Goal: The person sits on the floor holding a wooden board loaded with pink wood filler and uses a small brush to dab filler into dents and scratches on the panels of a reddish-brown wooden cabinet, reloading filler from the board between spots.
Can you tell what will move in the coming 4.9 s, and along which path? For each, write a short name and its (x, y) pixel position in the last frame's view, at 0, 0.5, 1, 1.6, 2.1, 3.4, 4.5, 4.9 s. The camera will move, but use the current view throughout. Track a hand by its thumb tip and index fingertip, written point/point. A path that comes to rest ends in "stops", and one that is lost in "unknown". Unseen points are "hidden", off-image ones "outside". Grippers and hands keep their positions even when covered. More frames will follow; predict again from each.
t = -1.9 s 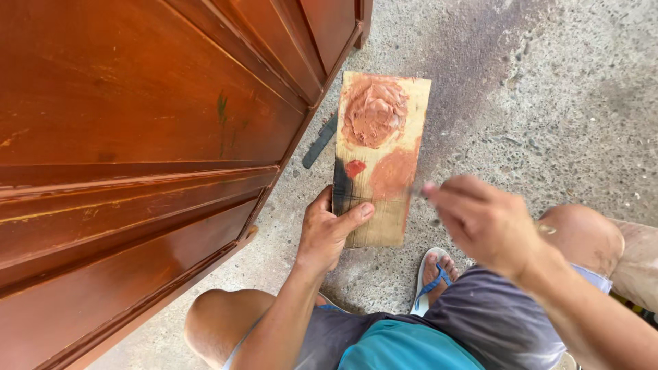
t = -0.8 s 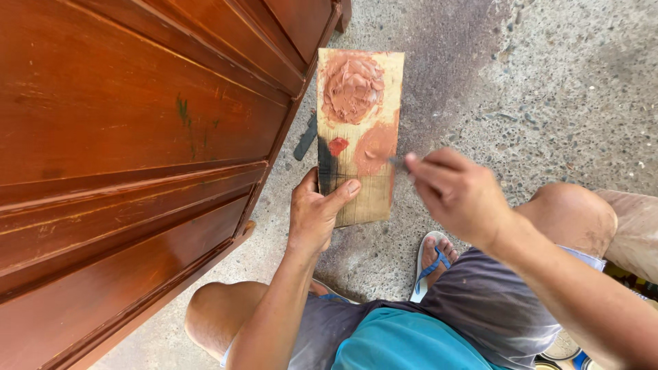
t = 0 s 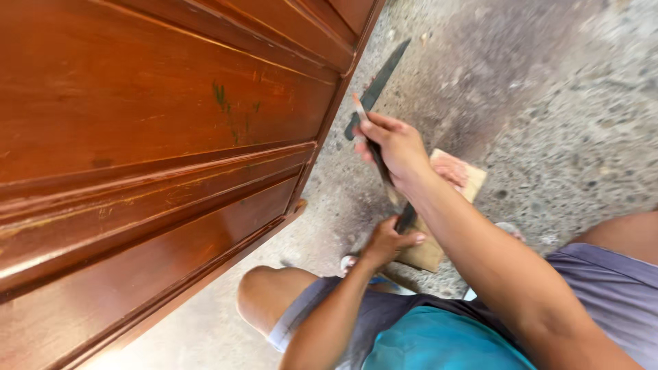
wooden board with pink filler: (442, 206) (441, 212) (433, 213) (423, 216) (419, 214) (415, 218) (410, 230) (415, 221)
small dark-handled putty knife: (374, 149) (335, 127) (326, 124) (331, 130) (326, 123) (321, 130) (302, 132) (310, 125)
left hand: (421, 237)/(415, 221) (408, 255)/(405, 240) (396, 262)/(396, 255) (387, 263)/(388, 257) (391, 263)/(389, 256) (382, 264)/(386, 259) (384, 273)/(378, 258) (387, 270)/(386, 263)
right hand: (367, 125)/(362, 117) (332, 97)/(325, 92) (328, 94)/(322, 88) (329, 95)/(323, 90) (330, 97)/(324, 94) (322, 106)/(324, 99) (305, 111)/(307, 101) (318, 97)/(318, 91)

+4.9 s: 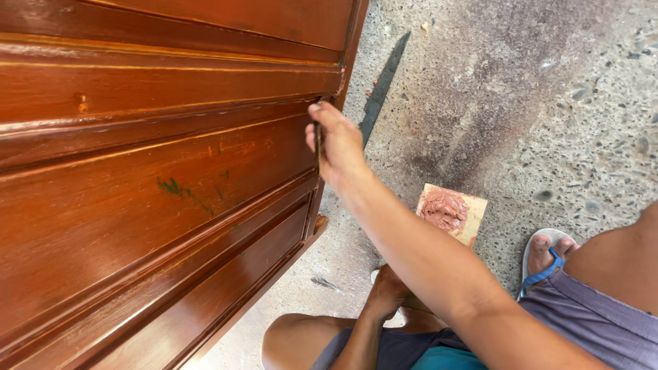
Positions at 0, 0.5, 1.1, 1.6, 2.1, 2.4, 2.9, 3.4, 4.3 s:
wooden board with pink filler: (448, 224) (449, 221) (453, 226) (453, 225) (429, 236) (439, 230) (488, 187) (496, 197) (540, 25)
small dark-handled putty knife: (318, 142) (325, 142) (341, 141) (342, 183) (398, 100) (409, 120) (555, 76) outside outside
left hand: (421, 280)/(421, 272) (423, 278)/(421, 265) (427, 283)/(428, 270) (430, 271)/(427, 260) (430, 262)/(424, 254) (438, 260)/(428, 250) (487, 241)/(462, 233) (502, 266)/(474, 259) (521, 141)/(502, 106)
right hand: (320, 113)/(322, 103) (312, 111)/(312, 103) (337, 114)/(337, 106) (332, 152)/(330, 132) (408, 116)/(393, 101) (427, 125)/(406, 114) (578, 83)/(545, 71) outside outside

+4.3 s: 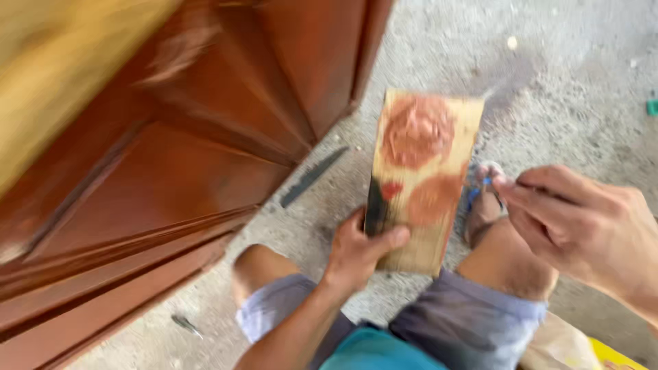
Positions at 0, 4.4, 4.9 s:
small dark-handled putty knife: (519, 187) (277, 58) (276, 14)
right hand: (508, 207)/(499, 193) (291, 48)/(296, 24) (311, 58)/(303, 48)

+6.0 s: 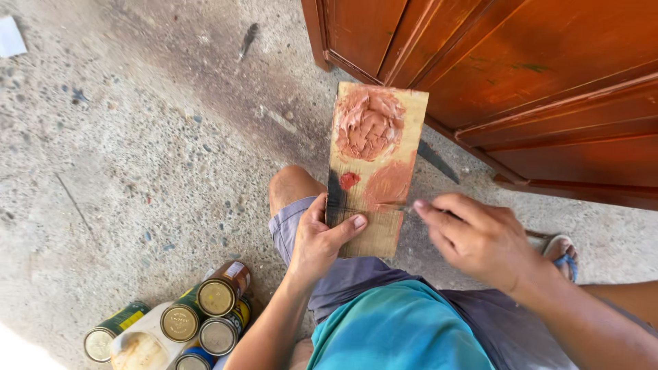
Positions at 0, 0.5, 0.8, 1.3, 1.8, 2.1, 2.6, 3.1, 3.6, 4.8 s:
wooden board with pink filler: (374, 170) (420, 226) (442, 223) stops
small dark-handled putty knife: (416, 208) (472, 216) (464, 241) (480, 249) (393, 197) (401, 193) (411, 185) (390, 196) (392, 186) (469, 251)
long dark metal blade: (437, 161) (437, 161) (437, 161) (421, 172) (381, 186) (389, 186) (395, 188) (395, 188) (403, 193) (446, 172)
left hand: (363, 221)/(358, 197) (412, 239)/(408, 215) (429, 199)/(417, 191) (393, 172)/(401, 163) (351, 197)/(350, 191) (352, 191)/(349, 188) (346, 184)/(341, 180) (349, 187)/(339, 189) (352, 190)/(347, 187) (397, 240)/(395, 195)
right hand: (431, 207)/(422, 194) (476, 226)/(470, 213) (472, 253)/(469, 241) (475, 255)/(479, 243) (393, 199)/(392, 187) (398, 194)/(399, 179) (391, 180)/(395, 170) (388, 193)/(388, 181) (392, 180)/(391, 168) (469, 259)/(471, 252)

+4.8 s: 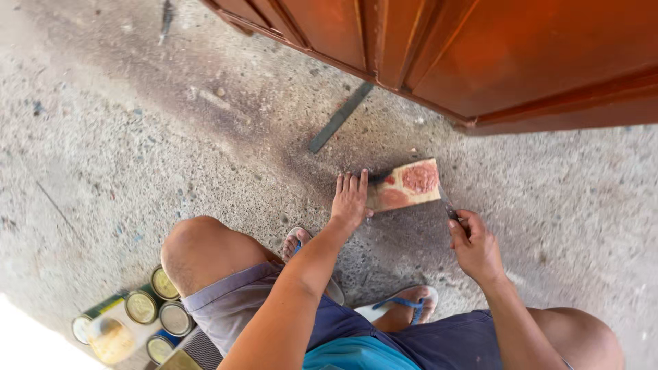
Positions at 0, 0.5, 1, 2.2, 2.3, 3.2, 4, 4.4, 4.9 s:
wooden board with pink filler: (399, 188) (381, 224) (279, 239) (306, 258) (298, 252) (305, 245) (306, 240) (296, 241) (312, 232)
small dark-handled putty knife: (453, 215) outside (456, 191) (387, 203) (397, 214) (383, 184) (389, 202) (377, 197) (365, 225)
left hand: (374, 211)/(365, 162) (370, 254)/(347, 240) (323, 250)/(310, 218) (338, 261)/(320, 223) (334, 254)/(319, 218) (332, 261)/(318, 231) (332, 253)/(320, 221) (327, 250)/(314, 221) (340, 246)/(328, 223)
right hand: (451, 224)/(456, 216) outside (459, 213)/(443, 174) (402, 213)/(382, 186) (423, 228)/(400, 200) (394, 201)/(370, 186) (404, 215)/(386, 189) (393, 212)/(371, 192) (379, 242)/(358, 227)

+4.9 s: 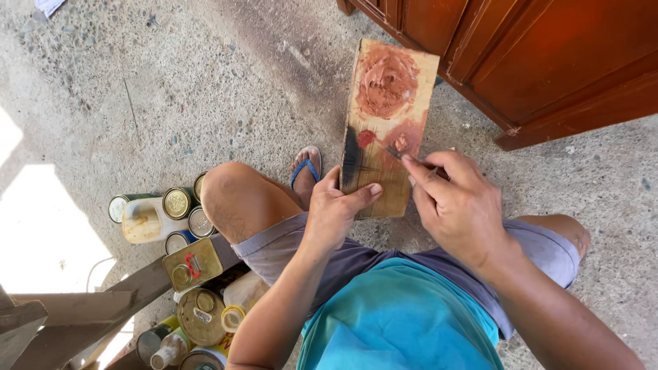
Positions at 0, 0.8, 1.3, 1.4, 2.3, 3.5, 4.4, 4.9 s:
small dark-handled putty knife: (411, 162) (418, 167) (431, 157) (428, 154) (431, 140) (420, 153) (433, 135) (439, 136)
left hand: (377, 187)/(371, 169) (375, 189)/(369, 168) (371, 192)/(367, 169) (371, 190)/(367, 170) (373, 182)/(370, 162) (374, 176)/(369, 154) stops
right hand: (416, 182)/(406, 161) (424, 184)/(419, 159) (435, 179)/(426, 161) (443, 175)/(430, 154) (436, 165)/(424, 152) (441, 160)/(426, 144) (434, 161)/(424, 144) (446, 152)/(434, 130)

